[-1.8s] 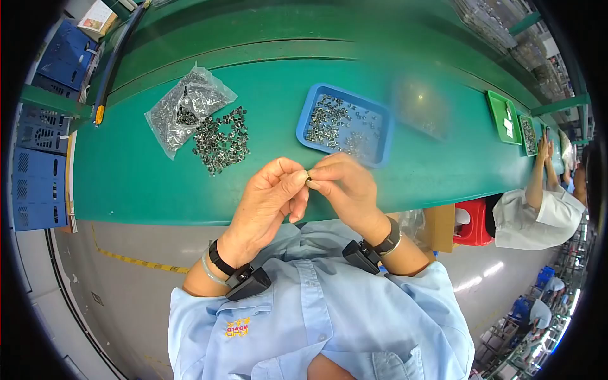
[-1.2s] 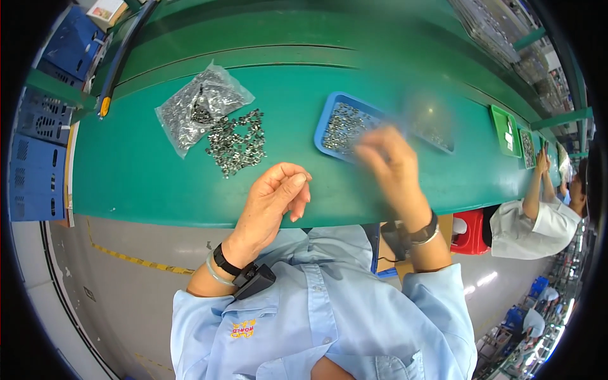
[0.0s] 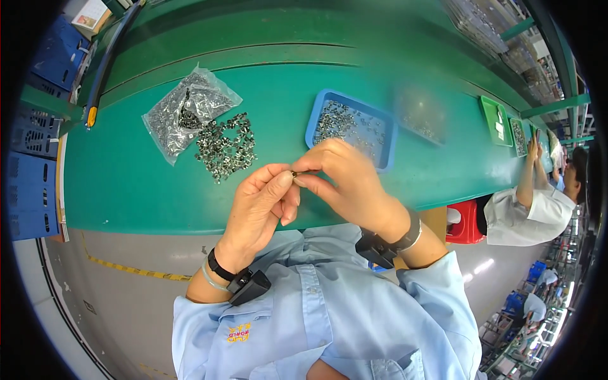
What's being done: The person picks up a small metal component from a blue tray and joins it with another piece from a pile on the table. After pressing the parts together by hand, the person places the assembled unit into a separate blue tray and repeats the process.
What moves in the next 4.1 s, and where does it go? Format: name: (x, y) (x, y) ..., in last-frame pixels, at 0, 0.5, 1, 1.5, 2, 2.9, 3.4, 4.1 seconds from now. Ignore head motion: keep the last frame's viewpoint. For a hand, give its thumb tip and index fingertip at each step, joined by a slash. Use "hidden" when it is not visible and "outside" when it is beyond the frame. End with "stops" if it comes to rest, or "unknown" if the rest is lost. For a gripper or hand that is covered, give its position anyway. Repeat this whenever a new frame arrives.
small dark metal component: (295, 175) (308, 183) (313, 193) (322, 185) (322, 184) (321, 186) (318, 181) (315, 186)
left hand: (284, 174)/(295, 172) (295, 180)/(307, 180) (303, 188)/(309, 191) (311, 180)/(319, 182) (312, 181)/(316, 185) (313, 180)/(316, 185) (309, 176)/(316, 181) (306, 180)/(312, 182)
right hand: (302, 183)/(300, 171) (314, 190)/(316, 181) (319, 197)/(322, 186) (323, 192)/(329, 182) (324, 192)/(328, 182) (324, 192)/(327, 186) (323, 189)/(326, 180) (320, 193)/(318, 184)

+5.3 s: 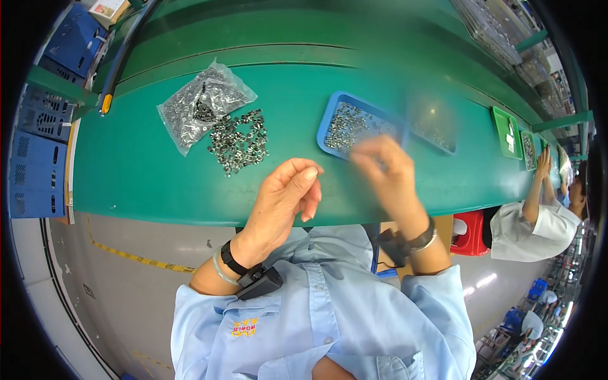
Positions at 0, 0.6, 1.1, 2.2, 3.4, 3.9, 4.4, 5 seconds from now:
small dark metal component: hidden hidden (295, 163) (325, 187) (331, 187) stops
left hand: (311, 170)/(319, 176) (268, 180)/(278, 181) (285, 163)/(294, 162) (315, 183)/(322, 182) (323, 183)/(326, 185) (323, 178)/(336, 181) stops
right hand: (356, 160)/(357, 151) (273, 124)/(272, 115) (303, 168)/(301, 157) (327, 193)/(332, 184) (337, 195)/(339, 184) stops

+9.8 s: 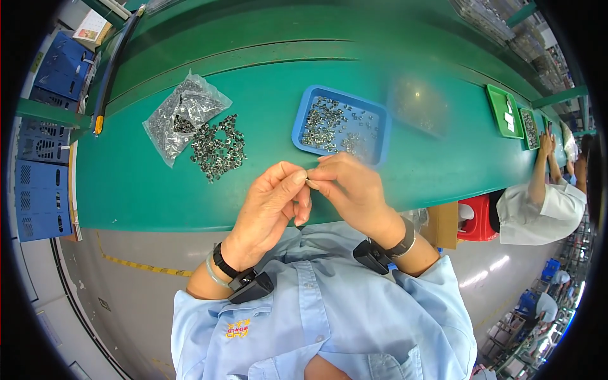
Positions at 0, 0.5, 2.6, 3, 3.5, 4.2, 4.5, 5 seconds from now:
small dark metal component: hidden hidden (292, 180) (288, 183) (293, 183) (303, 181) (304, 182) (302, 187)
left hand: (295, 169)/(304, 182) (279, 174)/(293, 173) (280, 178)/(290, 190) (279, 181)/(290, 193) (283, 178)/(292, 188) (292, 175)/(298, 184) (288, 176)/(298, 181) (287, 178)/(298, 182)
right hand: (313, 186)/(314, 176) (333, 137)/(331, 127) (296, 187)/(298, 179) (295, 191)/(295, 180) (300, 190)/(300, 181) (310, 186)/(311, 178) (307, 190)/(311, 180) (307, 193)/(309, 184)

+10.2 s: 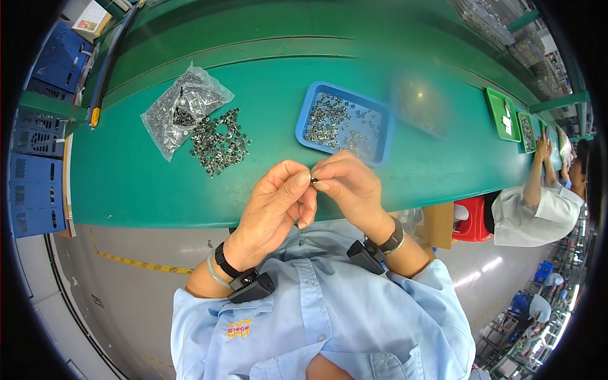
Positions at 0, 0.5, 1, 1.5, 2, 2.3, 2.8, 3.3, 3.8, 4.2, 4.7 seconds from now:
small dark metal component: (313, 180) (316, 178) (314, 178) (318, 168) (315, 175) (311, 168) (312, 180) (312, 207) (311, 208) (307, 202) (307, 192)
left hand: (302, 173)/(309, 181) (306, 172)/(311, 179) (303, 170)/(308, 177) (301, 163)/(314, 174) (300, 166)/(313, 179) (293, 167)/(309, 174) (302, 178)/(307, 175) (309, 209)/(307, 197) (310, 211)/(308, 201) (307, 206)/(305, 195) (306, 196)/(300, 187)
right hand: (315, 184)/(317, 176) (315, 182)/(320, 172) (315, 185)/(319, 177) (321, 172)/(321, 166) (320, 173)/(315, 170) (314, 170)/(316, 164) (312, 185)/(315, 175) (311, 211)/(318, 196) (310, 211)/(318, 196) (307, 207)/(315, 190) (312, 199)/(314, 184)

